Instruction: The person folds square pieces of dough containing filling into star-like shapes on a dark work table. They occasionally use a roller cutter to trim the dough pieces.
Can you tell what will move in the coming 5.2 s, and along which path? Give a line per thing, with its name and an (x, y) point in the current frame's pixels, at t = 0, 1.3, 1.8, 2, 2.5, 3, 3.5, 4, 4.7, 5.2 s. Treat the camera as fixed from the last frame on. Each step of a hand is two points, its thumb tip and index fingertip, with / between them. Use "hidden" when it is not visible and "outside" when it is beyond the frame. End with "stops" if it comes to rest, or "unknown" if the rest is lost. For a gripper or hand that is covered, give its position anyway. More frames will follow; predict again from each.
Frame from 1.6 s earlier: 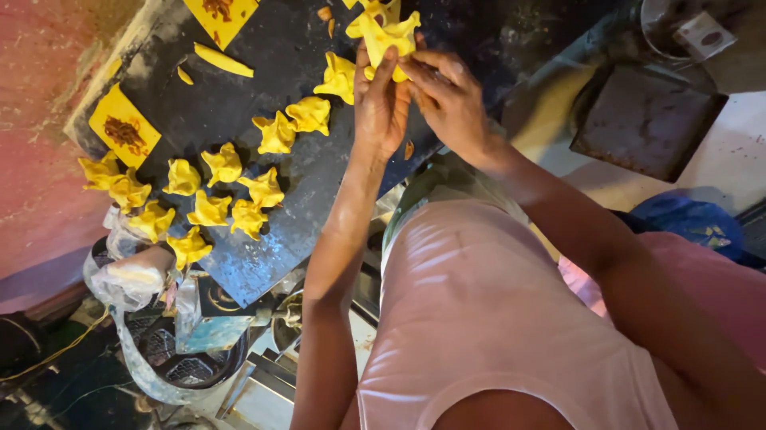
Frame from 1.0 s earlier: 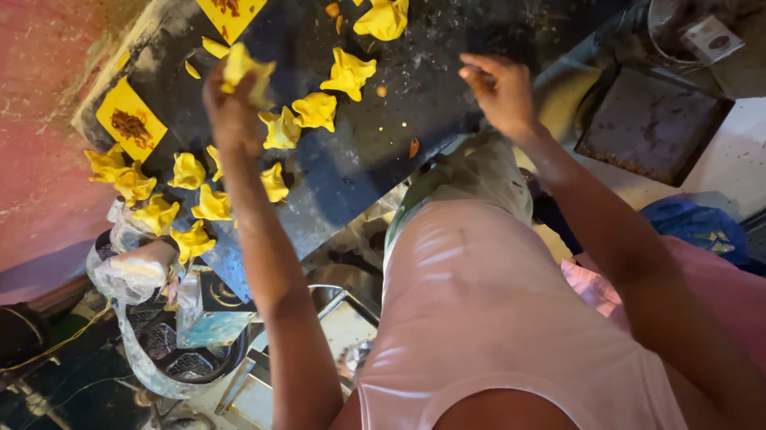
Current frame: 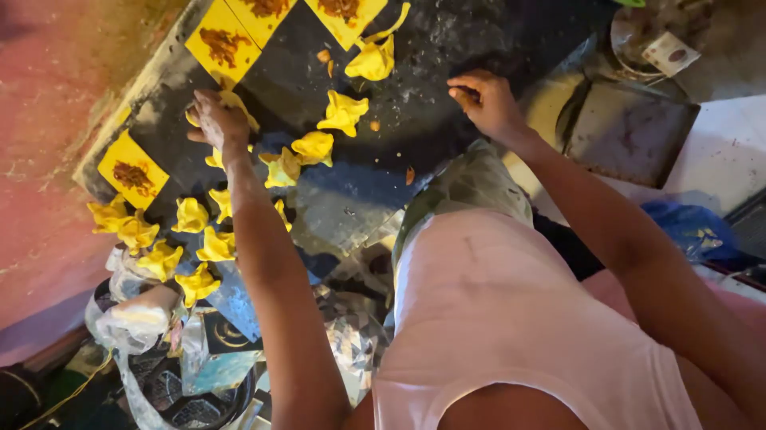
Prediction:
left hand: (230, 109)/(219, 95) (359, 81)/(352, 72) (322, 84)/(315, 76) (296, 96)/(294, 89) (291, 116)/(286, 110) (292, 132)/(287, 126) (290, 139)/(285, 131) (264, 148)/(257, 140) (262, 146)/(257, 137) (282, 78)/(275, 70)
right hand: (451, 92)/(450, 81) (388, 93)/(391, 62) unknown

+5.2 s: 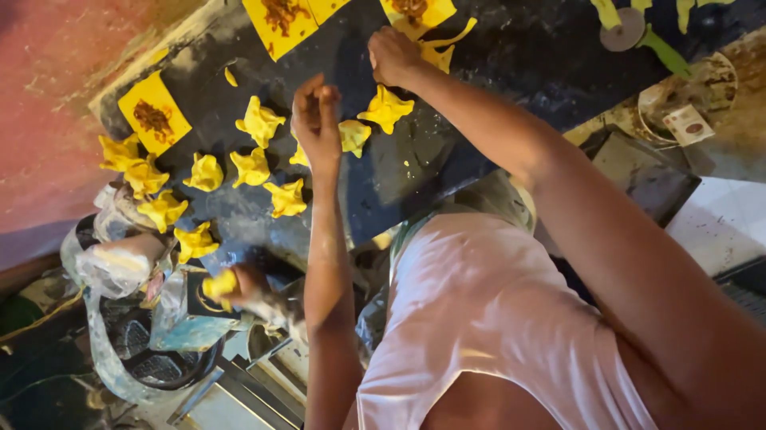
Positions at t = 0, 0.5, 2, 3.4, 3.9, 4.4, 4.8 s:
yellow dough piece with filling: (415, 11) (401, 7) (473, 57) (537, 108) (521, 92) (524, 74) (495, 81)
peeled boiled egg: hidden hidden hidden hidden hidden (626, 12) (512, 71)
left hand: (326, 92)/(320, 81) (365, 10)/(372, 4) (453, 33)/(468, 30) (492, 69)/(545, 77) (472, 60)/(520, 61) (479, 44)/(522, 47) (478, 63)/(504, 61)
right hand: (380, 74)/(378, 66) outside (486, 19)/(487, 14) unknown

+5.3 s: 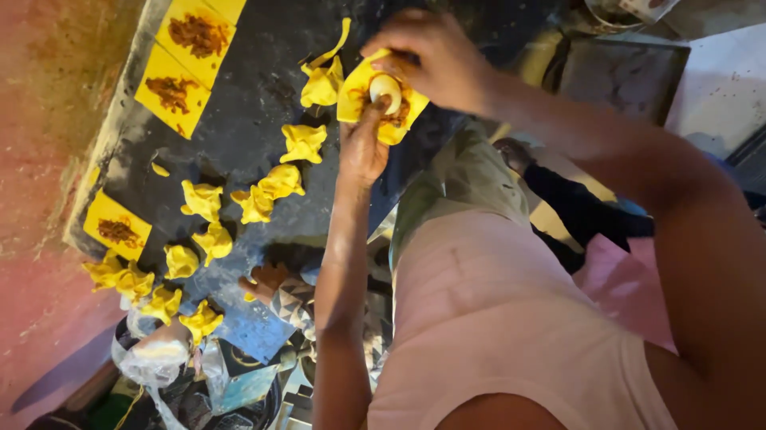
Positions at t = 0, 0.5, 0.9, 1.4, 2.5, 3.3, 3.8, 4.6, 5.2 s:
yellow dough piece with filling: (382, 98) (375, 73) (388, 77) (396, 41) (395, 35) (392, 36) (382, 31) (350, 48) (288, 199)
left hand: (386, 101)/(377, 74) (372, 82)/(363, 47) (374, 80)/(378, 42) (415, 49)/(396, 21) (398, 53)/(391, 7) (400, 31)/outside (393, 35)/(376, 3) (362, 58)/(331, 25) (290, 207)/(273, 202)
right hand: (382, 76)/(374, 59) (411, 105)/(390, 96) (412, 80)/(395, 58) (435, 33)/(431, 22) (419, 53)/(421, 35) (430, 21)/(416, 9) (435, 18)/(419, 20) (404, 52)/(383, 20) (378, 148)/(341, 116)

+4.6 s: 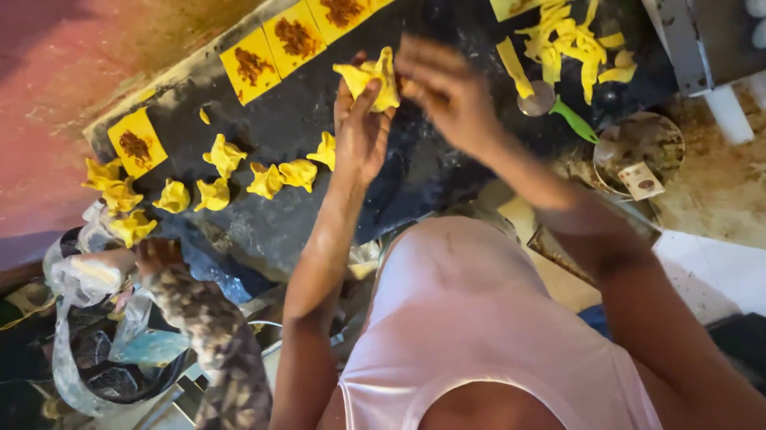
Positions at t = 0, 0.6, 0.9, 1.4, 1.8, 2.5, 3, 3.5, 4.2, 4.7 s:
yellow dough piece with filling: (372, 80) (265, 180) (244, 208) (236, 201) stops
yellow dough piece with filling: (136, 143) (136, 143) (136, 143) (136, 143) (106, 113) (103, 112) (98, 75) (396, 35) (408, 58) (410, 60)
green-handled roller cutter: (559, 109) (559, 109) (559, 109) (559, 109) (559, 109) (559, 109) (559, 109) (557, 85) (436, 16) (458, 65)
left hand: (373, 84)/(363, 53) (262, 183)/(249, 173) (236, 215)/(203, 215) (104, 127)/(108, 119) (84, 125)/(97, 124) (80, 125)/(80, 110) (62, 123)/(84, 64) (359, 41)/(384, 20) (385, 48)/(392, 43) (389, 50)/(394, 44)
right hand: (404, 93)/(396, 60) (355, 160)/(339, 122) (345, 139)/(338, 125) (336, 136)/(335, 122) (345, 121)/(346, 104) (351, 120)/(352, 102) (407, 95)/(409, 75) (571, 107)/(578, 81) (438, 33)/outside (459, 84)/(466, 52)

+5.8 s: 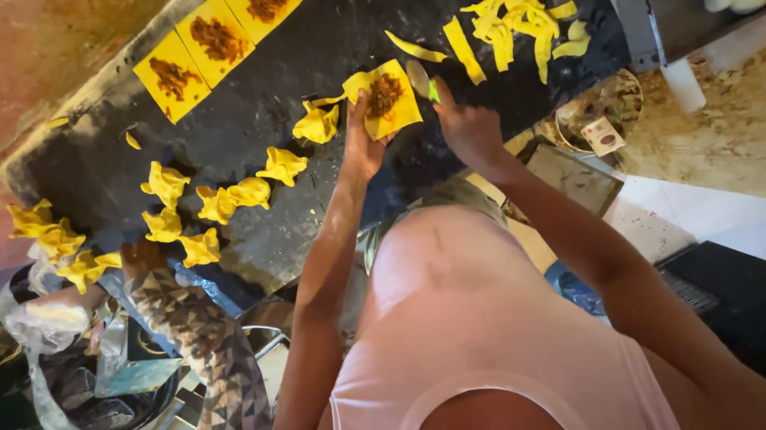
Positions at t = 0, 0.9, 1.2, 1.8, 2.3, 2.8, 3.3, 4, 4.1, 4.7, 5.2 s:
yellow dough piece with filling: (383, 98) (404, 93) (402, 88) (393, 86) (394, 86) (396, 91) (390, 95) (400, 91) stops
green-handled roller cutter: (431, 90) (480, 81) (473, 80) (467, 86) (467, 86) (467, 92) (433, 39) (523, 57) stops
left hand: (360, 90)/(368, 81) (400, 79)/(386, 62) (399, 82)/(379, 57) (387, 90)/(363, 63) (388, 93)/(364, 66) (388, 98)/(363, 67) (384, 99)/(360, 74) (370, 96)/(361, 77) (375, 98)/(362, 79) (368, 111)/(357, 96) (368, 107)/(357, 90)
right hand: (438, 106)/(440, 75) (488, 96)/(484, 61) (488, 93)/(488, 62) outside (528, 24)/(524, 19) (479, 111)/(481, 84) (440, 54)/(449, 19) (467, 81)/(467, 55) (454, 85)/(447, 65) (432, 60)/(421, 47) (411, 83)/(399, 71)

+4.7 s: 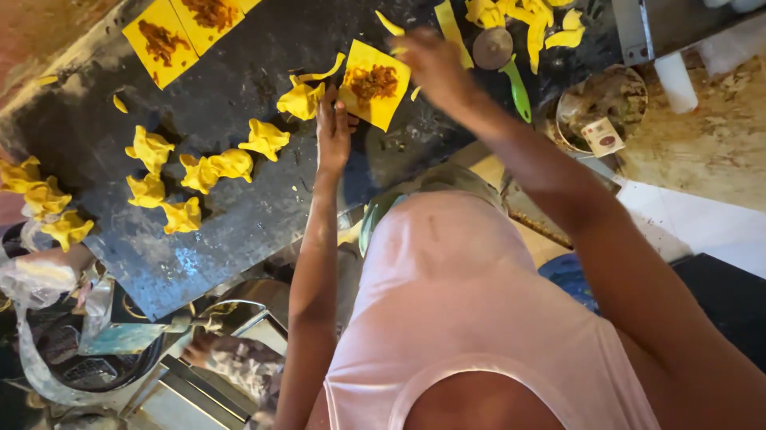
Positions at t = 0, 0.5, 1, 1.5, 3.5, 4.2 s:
yellow dough piece with filling: (373, 84) (372, 85) (370, 76) (364, 90) (407, 52) (331, 79)
left hand: (342, 105)/(333, 87) (342, 100)/(333, 81) (344, 101)/(333, 82) (345, 99)/(327, 79) (364, 9)/(403, 9) (331, 74)/(334, 54)
right hand: (407, 60)/(395, 45) (386, 81)/(375, 67) (379, 95)/(356, 69) (380, 90)/(367, 66) unknown

